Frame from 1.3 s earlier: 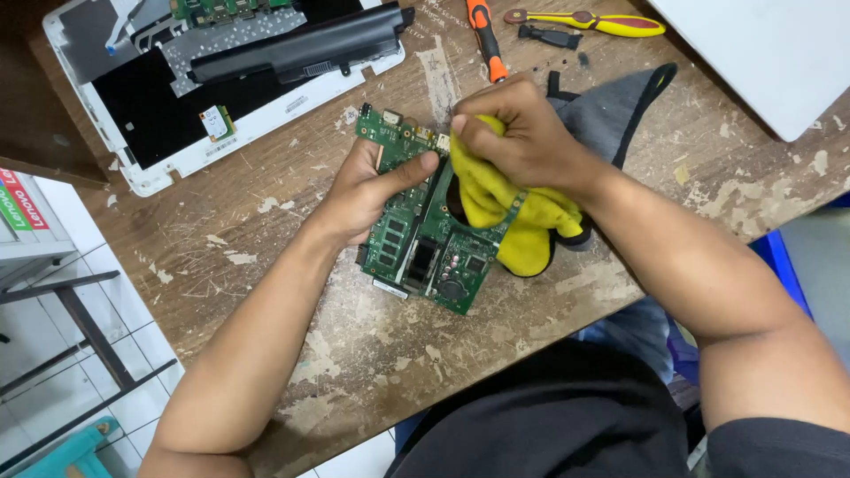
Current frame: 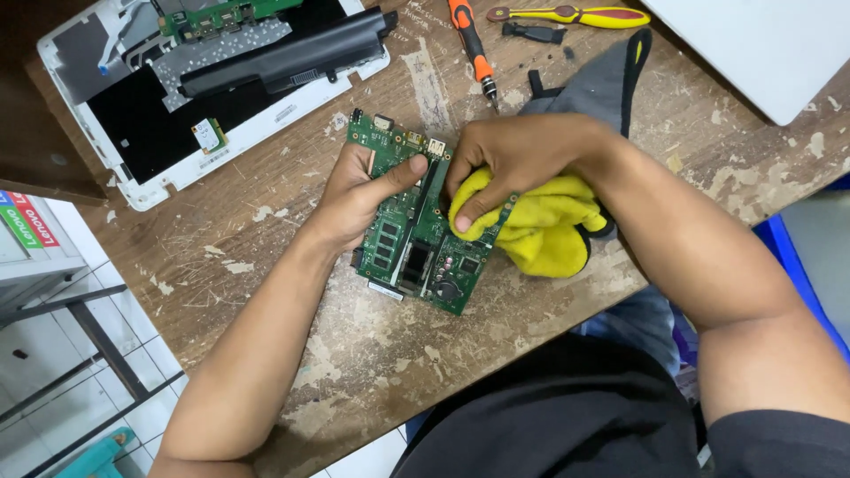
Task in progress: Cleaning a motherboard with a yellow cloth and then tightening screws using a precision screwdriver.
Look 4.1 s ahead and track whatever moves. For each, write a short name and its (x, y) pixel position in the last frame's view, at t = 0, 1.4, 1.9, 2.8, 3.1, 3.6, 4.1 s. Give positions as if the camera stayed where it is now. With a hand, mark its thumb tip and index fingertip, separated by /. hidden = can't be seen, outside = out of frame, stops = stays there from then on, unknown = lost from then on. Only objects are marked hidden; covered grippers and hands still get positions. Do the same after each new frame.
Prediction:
green laptop motherboard: (420, 222) (423, 221) (424, 223) (396, 167) stops
yellow and grey cloth: (558, 199) (568, 207) (564, 195) (571, 195) (576, 187) (576, 183) (583, 187)
left hand: (425, 159)/(423, 166) (429, 167)/(399, 188) (431, 166)/(376, 187) (359, 117)/(337, 140) (358, 116)/(337, 141) (362, 115)/(337, 141) (367, 113)/(347, 132)
right hand: (446, 231)/(443, 223) (465, 233)/(451, 224) (468, 183)/(475, 183) (461, 169)/(481, 171) (470, 161)/(501, 157) (474, 161)/(508, 149) (482, 173)/(518, 158)

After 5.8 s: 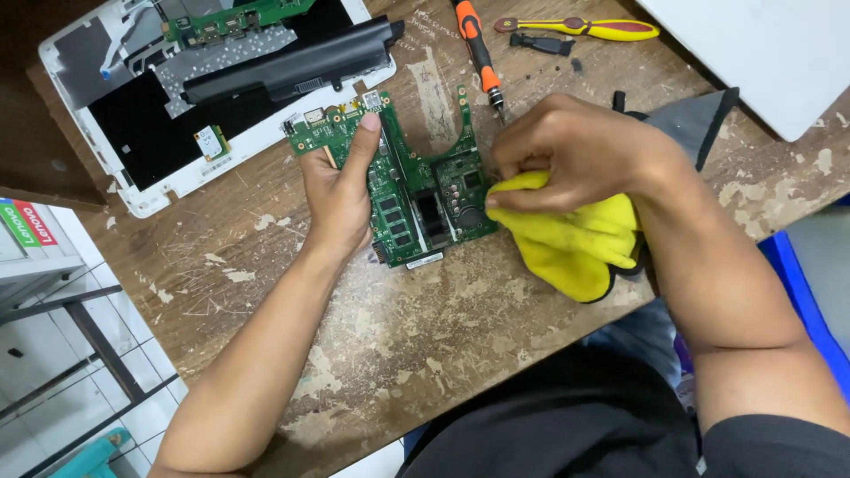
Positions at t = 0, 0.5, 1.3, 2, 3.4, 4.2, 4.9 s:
green laptop motherboard: (404, 179) (408, 179) (410, 183) (444, 203) (362, 131) (354, 122) (352, 120)
yellow and grey cloth: (588, 223) (585, 222) (590, 240) (598, 246) (567, 194) (557, 201) (554, 203)
left hand: (366, 148)/(357, 150) (373, 137)/(355, 168) (381, 129)/(353, 156) (459, 256)/(480, 171) (412, 179)/(368, 227) (407, 168)/(374, 224) (399, 174)/(383, 224)
right hand: (491, 194)/(525, 192) (501, 200)/(537, 202) (549, 227)/(516, 241) (547, 244)/(526, 246) (465, 152)/(488, 151) (464, 143)/(477, 134) (456, 146)/(470, 139)

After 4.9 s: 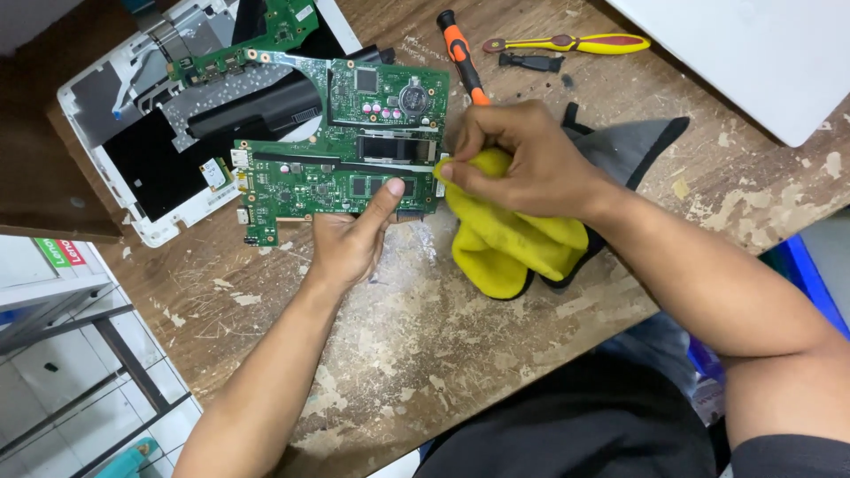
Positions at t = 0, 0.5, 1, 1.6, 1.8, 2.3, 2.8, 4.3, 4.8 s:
green laptop motherboard: (343, 147) (341, 148) (373, 157) (374, 155) (377, 157) (382, 160) (386, 160) (392, 159) (375, 152)
yellow and grey cloth: (542, 223) (544, 232) (537, 242) (530, 247) (531, 246) (529, 249) (528, 254) (534, 236) (547, 234)
left hand: (391, 197)/(378, 246) (390, 205)/(387, 242) (405, 210)/(403, 249) (417, 215)/(411, 255) (414, 218)/(412, 252) (416, 225)/(413, 258) (416, 230)/(412, 258) (420, 229)/(411, 259) (422, 224)/(413, 242)
right hand: (443, 171)/(456, 163) (441, 187)/(448, 179) (433, 186)/(440, 183) (425, 190)/(427, 188) (424, 194)/(429, 192) (419, 195)/(417, 193) (417, 207)/(414, 204) (442, 165)/(438, 164) (454, 166)/(447, 156)

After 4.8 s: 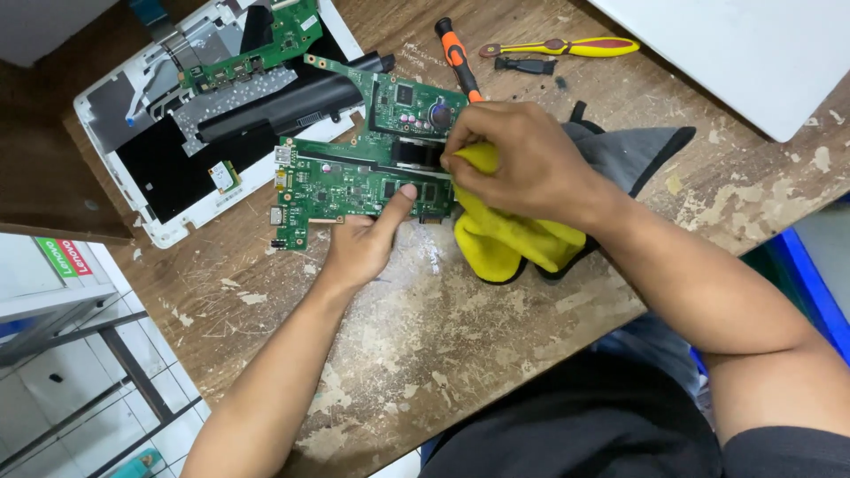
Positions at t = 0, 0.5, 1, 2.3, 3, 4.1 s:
yellow and grey cloth: (545, 226) (536, 224) (537, 233) (555, 211) (555, 203) (559, 212)
left hand: (424, 222)/(415, 240) (417, 216)/(411, 223) (413, 216)/(405, 211) (413, 188)/(399, 176) (420, 194)/(395, 199) (426, 196)/(406, 191)
right hand: (454, 162)/(447, 153) (443, 166)/(440, 160) (438, 173)/(434, 164) (473, 154)/(479, 150) (468, 134)/(482, 138) (477, 162)/(481, 170)

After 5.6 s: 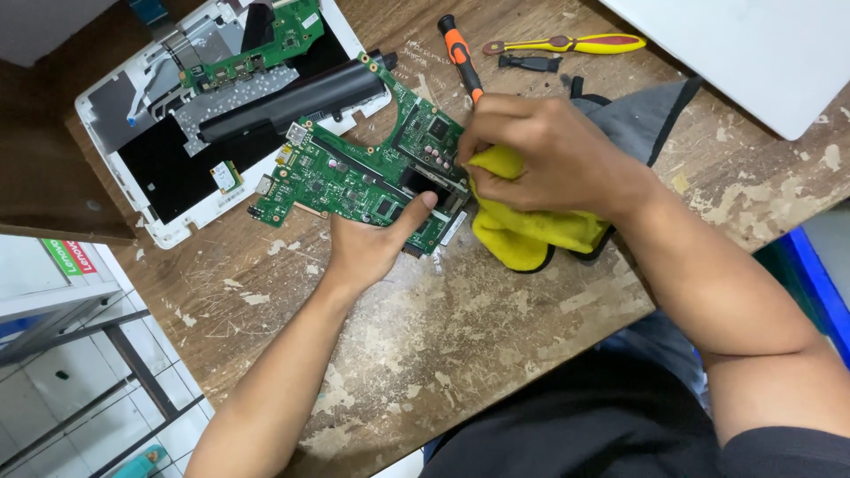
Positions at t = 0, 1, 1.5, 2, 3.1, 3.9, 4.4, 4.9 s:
green laptop motherboard: (386, 163) (387, 163) (388, 164) (390, 167) (398, 180) (403, 185) (402, 180) (409, 181)
yellow and grey cloth: (564, 212) (564, 211) (564, 208) (564, 219) (564, 202) (574, 192) stops
left hand: (432, 197)/(407, 210) (430, 196)/(405, 210) (427, 196)/(402, 213) (425, 204)/(404, 214) (434, 209)/(420, 208) (440, 215)/(415, 234) (436, 221)/(417, 213) (440, 219)/(430, 185)
right hand: (475, 163)/(465, 160) (469, 167)/(472, 158) (468, 164)/(470, 155) (472, 192)/(466, 184) (478, 153)/(483, 147) (510, 152)/(520, 117) unknown

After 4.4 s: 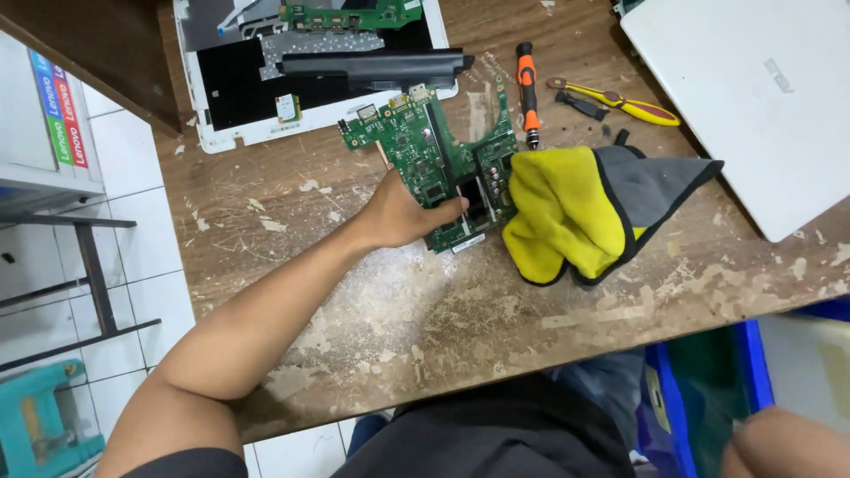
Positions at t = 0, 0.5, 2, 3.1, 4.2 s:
left hand: (463, 208)/(447, 195) (466, 207)/(467, 176) (467, 207)/(456, 191) (476, 208)/(438, 211) (473, 211)/(472, 177)

